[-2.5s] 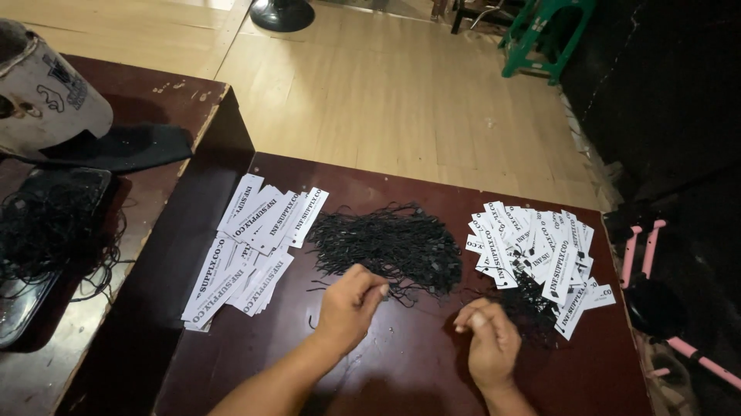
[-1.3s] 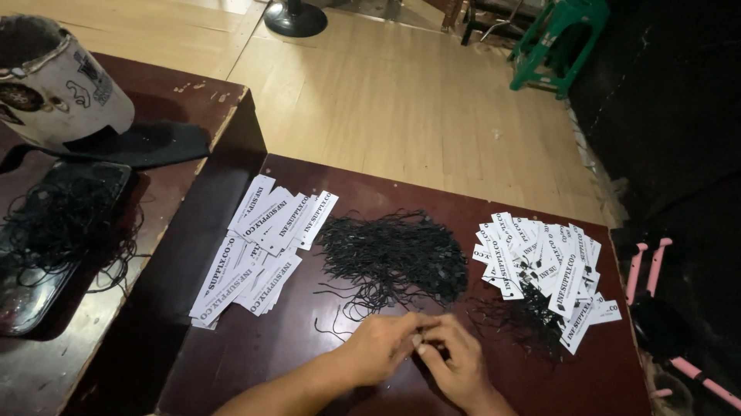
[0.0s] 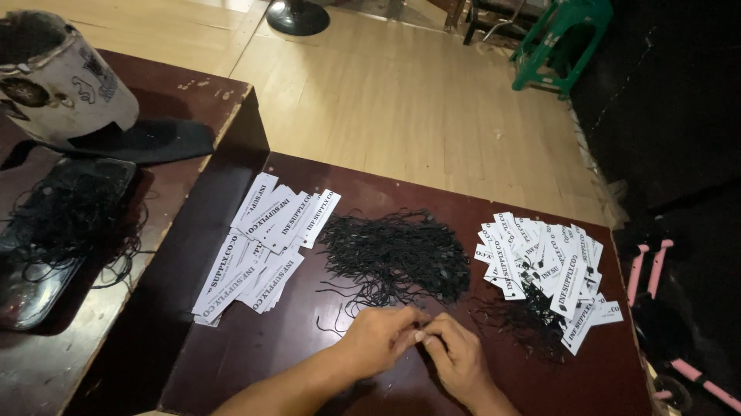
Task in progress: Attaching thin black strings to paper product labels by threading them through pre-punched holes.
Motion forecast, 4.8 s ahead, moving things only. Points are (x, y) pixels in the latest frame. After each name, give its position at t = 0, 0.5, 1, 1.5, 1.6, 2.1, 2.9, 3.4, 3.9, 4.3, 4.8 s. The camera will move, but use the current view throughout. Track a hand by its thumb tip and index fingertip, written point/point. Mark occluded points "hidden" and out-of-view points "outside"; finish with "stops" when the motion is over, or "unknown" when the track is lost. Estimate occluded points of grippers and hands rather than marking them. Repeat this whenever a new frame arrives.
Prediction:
white printed paper label: hidden hidden hidden (246, 247) (252, 240) (434, 313) (423, 334) (411, 351) (440, 361) (445, 361) (447, 361)
thin black string: (419, 330) (421, 337) hidden hidden hidden (441, 321) (437, 323) (428, 326) stops
left hand: (420, 334)/(424, 321) (363, 271)/(357, 266) (254, 274)/(242, 264) (263, 249)/(249, 262) (287, 256)/(277, 262) (422, 318)/(438, 306) (429, 335)/(443, 316) (427, 318)/(428, 326) (428, 325)/(424, 327) stops
right hand: (426, 334)/(425, 339) (429, 328)/(427, 336) (425, 325)/(424, 335) (421, 324)/(422, 338) (421, 327)/(420, 337) (446, 317)/(444, 322) (447, 318)/(444, 321) (438, 326)/(435, 333) (432, 328)/(430, 335) stops

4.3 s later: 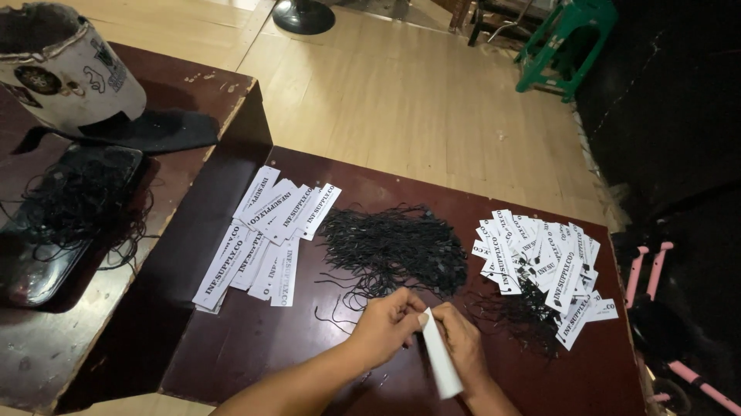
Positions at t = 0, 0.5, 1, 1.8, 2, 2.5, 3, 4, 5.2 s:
white printed paper label: (440, 354) (443, 353) (444, 353) (433, 358) (429, 356) (410, 354) (421, 310) (462, 280) (512, 278)
thin black string: (421, 315) (422, 316) (422, 316) (422, 317) (421, 318) (425, 320) (420, 328) (429, 310) (479, 315)
left hand: (424, 317)/(422, 315) (425, 318)/(421, 320) (425, 317)/(420, 320) (422, 316)/(416, 323) (421, 313)/(414, 320) (420, 313)/(414, 320) (407, 291)/(403, 299) (403, 295)/(393, 297) (418, 319)/(418, 308)
right hand: (429, 324)/(429, 324) (427, 321)/(426, 323) (430, 322)/(426, 321) (429, 321)/(425, 326) (429, 324)/(424, 322) (428, 329)/(429, 309) (435, 321)/(439, 327) (460, 307)/(465, 312) (495, 305)/(499, 312)

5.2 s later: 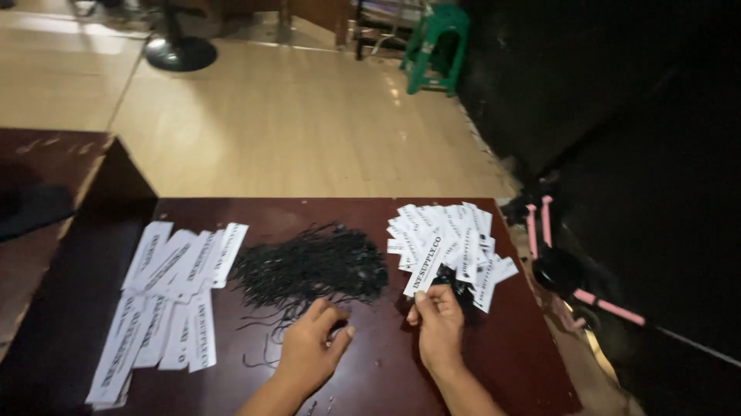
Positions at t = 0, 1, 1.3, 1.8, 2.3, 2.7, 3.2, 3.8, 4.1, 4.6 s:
white printed paper label: (425, 265) (510, 282) stops
thin black string: hidden hidden hidden (344, 303) (344, 311) (345, 314) (353, 318) (362, 298) (355, 295) (348, 300)
left hand: (350, 330)/(349, 319) (341, 317)/(344, 312) (338, 315)/(342, 311) (320, 301)/(324, 293) (334, 314)/(333, 313) (336, 317)/(332, 317) (343, 325)/(354, 306) (309, 295)/(311, 295) (291, 286)/(293, 286) (318, 300)/(323, 288)
right hand: (418, 293)/(423, 299) (513, 295)/(517, 289) (516, 297)/(518, 289) (373, 316)/(368, 309) (354, 317)/(356, 322) (354, 318)/(362, 325) (363, 319)/(367, 323) (404, 293)/(398, 285) (410, 289)/(406, 283) (379, 313)/(371, 309)

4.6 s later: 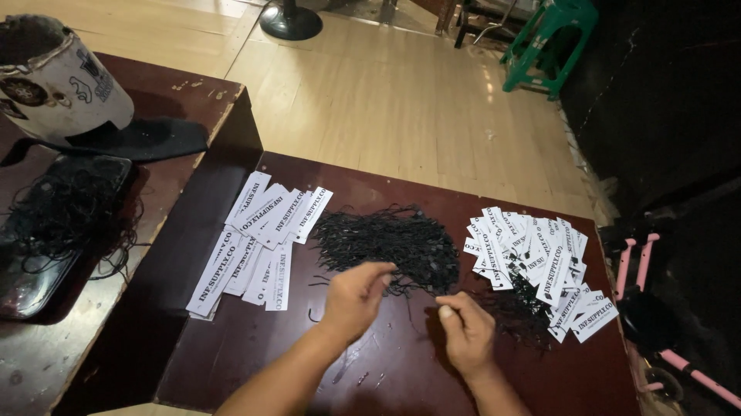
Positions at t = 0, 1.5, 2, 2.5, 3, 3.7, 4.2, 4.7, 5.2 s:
white printed paper label: hidden hidden hidden (283, 199) (409, 289) (406, 300) (409, 329) stops
thin black string: (417, 287) (406, 342) (412, 336) (419, 330) (425, 324) (414, 347) (424, 324) (424, 316) (423, 315)
left hand: (388, 278)/(395, 268) (295, 252)/(281, 245) (281, 229)/(264, 220) (268, 217)/(266, 227) (384, 281)/(394, 270) (404, 286)/(411, 272) (424, 316)/(428, 305) (420, 315)/(426, 307) (418, 314)/(427, 306)
right hand: (445, 308)/(437, 302) (418, 313)/(417, 319) (417, 309)/(416, 315) (415, 308)/(414, 318) (436, 302)/(432, 305) (422, 316)/(422, 322) (431, 307)/(430, 312) stops

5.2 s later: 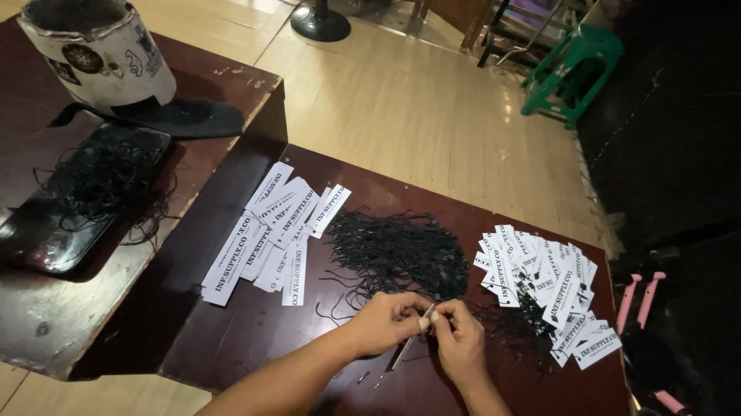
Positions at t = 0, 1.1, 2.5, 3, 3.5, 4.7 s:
white printed paper label: (410, 337) (412, 340) (412, 337) (407, 345) (410, 347) (432, 304)
thin black string: (430, 324) (429, 323) (428, 324) (422, 324) (423, 323) (415, 340)
left hand: (426, 322)/(434, 315) (428, 327)/(434, 315) (429, 320)/(435, 312) (420, 315)/(418, 321) (421, 315)/(416, 321) (405, 284)/(397, 292)

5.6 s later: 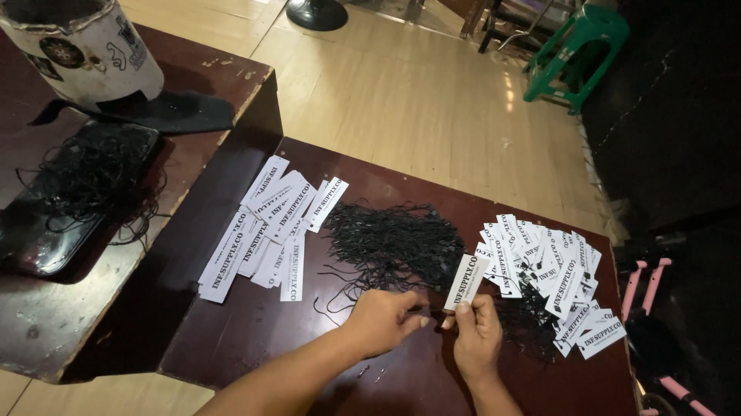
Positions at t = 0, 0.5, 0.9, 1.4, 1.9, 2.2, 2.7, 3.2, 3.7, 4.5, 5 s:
white printed paper label: (465, 283) (463, 286) (467, 289) (481, 282) (492, 280) (492, 281) (525, 286) (543, 302) (557, 326) (576, 314) (585, 329)
thin black string: (439, 319) (434, 316) (436, 309) (436, 299) (436, 297) (437, 299) (465, 303) (481, 316) (480, 333) hidden hidden
left hand: (424, 320)/(426, 303) (419, 318)/(421, 300) (418, 310)/(423, 296) (405, 289)/(399, 293) (408, 291)/(400, 300) (411, 296)/(403, 301) (414, 305)/(415, 299) (424, 330)/(427, 322) (429, 334)/(435, 320) (425, 327)/(429, 320) (422, 328)/(428, 320)
right hand: (463, 303)/(460, 311) (461, 304)/(458, 312) (465, 307)/(462, 311) (475, 302)/(473, 308) (476, 300)/(471, 309) (476, 299)/(470, 308) (492, 299)/(497, 294) (505, 315)/(513, 319) (533, 347)/(540, 341) (563, 345)/(576, 334) (574, 346)/(581, 340)

